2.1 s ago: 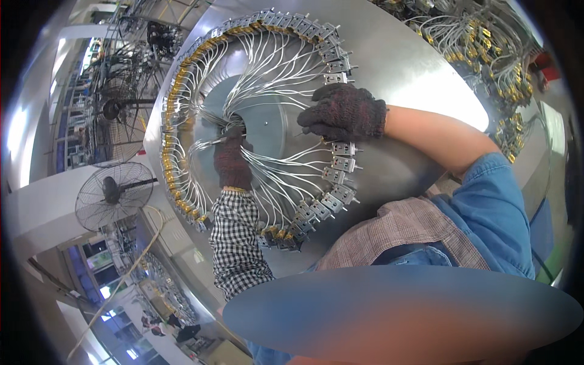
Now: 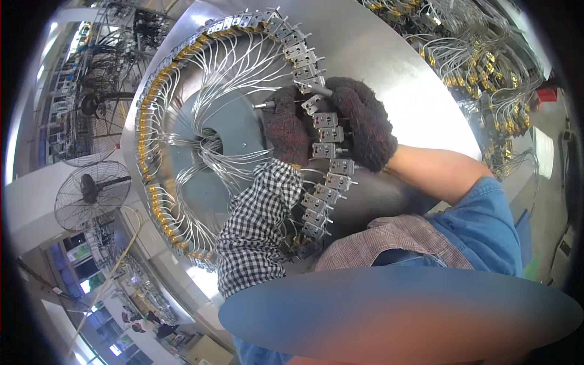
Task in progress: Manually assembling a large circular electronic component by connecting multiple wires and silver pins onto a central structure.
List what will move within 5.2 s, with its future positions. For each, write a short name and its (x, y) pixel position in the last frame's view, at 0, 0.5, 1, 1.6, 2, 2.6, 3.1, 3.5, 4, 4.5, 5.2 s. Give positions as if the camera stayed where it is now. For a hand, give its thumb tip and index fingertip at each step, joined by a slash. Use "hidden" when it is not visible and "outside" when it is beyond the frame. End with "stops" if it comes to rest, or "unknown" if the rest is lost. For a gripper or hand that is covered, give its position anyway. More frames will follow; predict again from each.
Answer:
slim metal screwdriver: (274, 104) (277, 99) (293, 100) (266, 107) (268, 127) (272, 126) (270, 126) (272, 126) stops
gray-handled screwdriver: (321, 90) (336, 84) (318, 102) (363, 81) (350, 91) (343, 93) (341, 91) (339, 89) (341, 91) (343, 89) (345, 88)
left hand: (302, 106)/(298, 90) (303, 97)/(305, 87) (317, 114)/(307, 86) (290, 109)/(288, 99) (265, 122)/(274, 110) (272, 120)/(280, 109) (270, 120)/(278, 109) (299, 122)/(288, 111) (298, 119)/(283, 109) (300, 119)/(285, 108) (290, 119)/(285, 108)
right hand: (336, 92)/(330, 85) (351, 81)/(343, 74) (340, 112)/(333, 95) (375, 83)/(370, 71) (361, 99)/(358, 80) (353, 93)/(349, 82) (352, 97)/(344, 78) (350, 79)/(338, 75) (345, 94)/(343, 73) (352, 84)/(345, 73) (357, 76)/(346, 69)

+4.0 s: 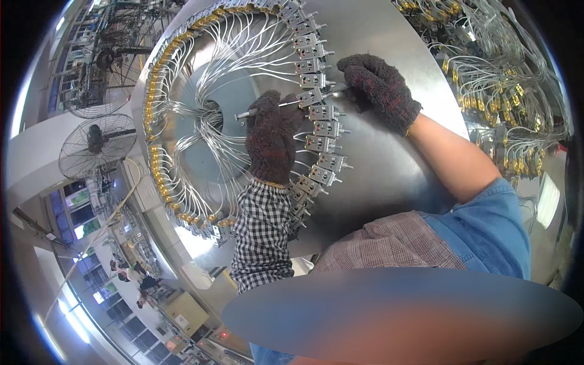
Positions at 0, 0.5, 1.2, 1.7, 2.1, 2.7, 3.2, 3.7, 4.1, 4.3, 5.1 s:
left hand: (288, 110)/(278, 96) (290, 112)/(279, 96) (280, 109)/(279, 96) (277, 107)/(280, 99) (268, 102)/(277, 97) (268, 107)/(277, 99) (270, 108)/(277, 99) (271, 109)/(277, 101) (268, 110)/(274, 101) (267, 108)/(275, 100) (275, 107)/(280, 96)
right hand: (344, 93)/(346, 71) (351, 85)/(348, 71) (359, 77)/(350, 68) (357, 77)/(348, 70) (356, 74)/(347, 72) (359, 79)/(349, 75) (362, 79)/(350, 75) (365, 79)/(351, 77) (360, 78)/(349, 79) (362, 82)/(350, 77) (356, 76)/(349, 64)

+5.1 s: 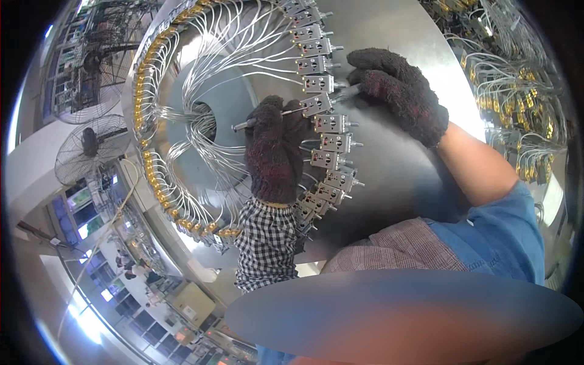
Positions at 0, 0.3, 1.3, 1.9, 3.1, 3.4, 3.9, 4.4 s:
gray-handled screwdriver: (349, 91) (352, 90) (358, 86) (357, 90) (358, 92) (358, 92) (359, 90) (375, 96)
left hand: (269, 116)/(274, 101) (273, 111)/(282, 100) (302, 113)/(292, 92) (279, 114)/(280, 99) (272, 117)/(277, 100) (271, 111)/(278, 95) (286, 117)/(283, 97) (267, 118)/(280, 103)
right hand: (365, 79)/(356, 64) (360, 99)/(353, 68) (363, 95)/(363, 66) (369, 75)/(361, 63) (371, 70)/(360, 69) (369, 73)/(361, 79) (371, 76)/(362, 74) (395, 89)/(384, 75)

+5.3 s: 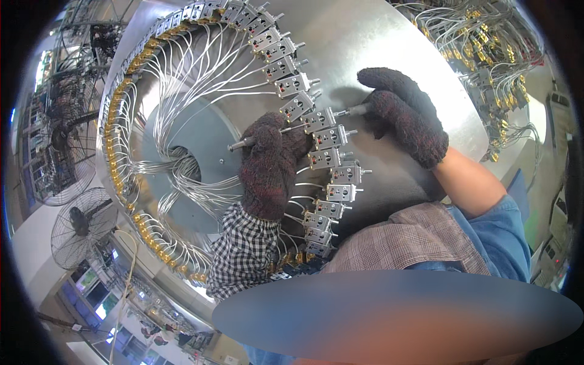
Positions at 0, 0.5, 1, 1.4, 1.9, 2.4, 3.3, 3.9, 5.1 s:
slim metal screwdriver: (261, 138) (262, 138) (264, 136) (265, 135) (265, 132) (264, 132) (266, 133) (272, 148) (276, 146)
gray-handled screwdriver: (360, 109) (358, 109) (360, 108) (361, 106) (363, 105) (363, 106) (364, 104) (379, 125) (374, 126)
left hand: (284, 132)/(285, 118) (285, 133)/(286, 118) (282, 128)/(286, 114) (296, 134)/(293, 115) (295, 126)/(294, 115) (274, 121)/(283, 111) (276, 124)/(286, 114) (267, 141)/(284, 128) (273, 142)/(290, 130)
right hand: (379, 95)/(364, 79) (379, 94)/(365, 83) (378, 94)/(365, 82) (379, 87)/(364, 77) (378, 88)/(366, 75) (381, 88)/(368, 75) (381, 83)/(367, 73) (400, 109)/(388, 91) (388, 121)/(380, 97)

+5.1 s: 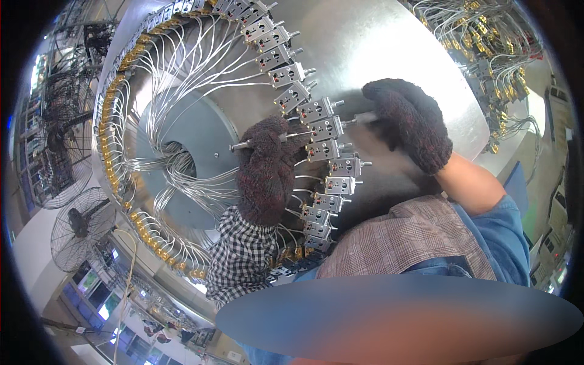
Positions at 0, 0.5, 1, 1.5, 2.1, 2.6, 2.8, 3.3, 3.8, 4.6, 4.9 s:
slim metal screwdriver: (265, 141) (268, 142) (268, 141) (267, 141) (268, 140) (269, 142) (269, 139) (267, 141) (266, 161) stops
gray-handled screwdriver: (367, 118) (367, 117) (368, 118) (370, 117) (370, 117) (368, 119) (370, 116) (370, 116) (371, 137) (367, 140) (369, 143)
left hand: (261, 137)/(279, 124) (274, 141)/(283, 127) (273, 139)/(287, 125) (283, 142)/(289, 125) (271, 136)/(286, 121) (294, 143)/(286, 124) (300, 143)/(292, 126) (274, 139)/(290, 124) (271, 147)/(292, 141) (278, 151)/(286, 139) (274, 148)/(287, 140)
right hand: (381, 113)/(372, 87) (379, 95)/(369, 92) (385, 92)/(368, 95) (386, 99)/(373, 91) (388, 103)/(374, 83) (386, 95)/(369, 92) (388, 91)/(372, 88) (389, 101)/(374, 84) (390, 129)/(379, 103) (386, 139)/(374, 118) (384, 142)/(378, 111)

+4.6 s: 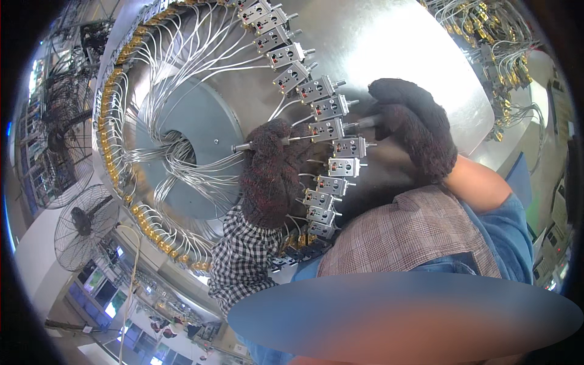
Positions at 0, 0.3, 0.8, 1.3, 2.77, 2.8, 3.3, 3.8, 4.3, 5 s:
left hand: (277, 135)/(285, 122) (273, 132)/(286, 123) (274, 131)/(291, 123) (266, 125)/(285, 118) (267, 124)/(294, 114) (267, 125)/(293, 113) (285, 132)/(294, 120) (272, 128)/(288, 118) (295, 133)/(297, 120) (281, 131)/(294, 116)
right hand: (389, 120)/(375, 99) (387, 123)/(379, 92) (386, 127)/(377, 94) (384, 128)/(371, 99) (389, 135)/(382, 91) (388, 132)/(382, 91) (383, 129)/(376, 96) (387, 122)/(379, 91) (390, 118)/(382, 91) (381, 134)/(378, 100)

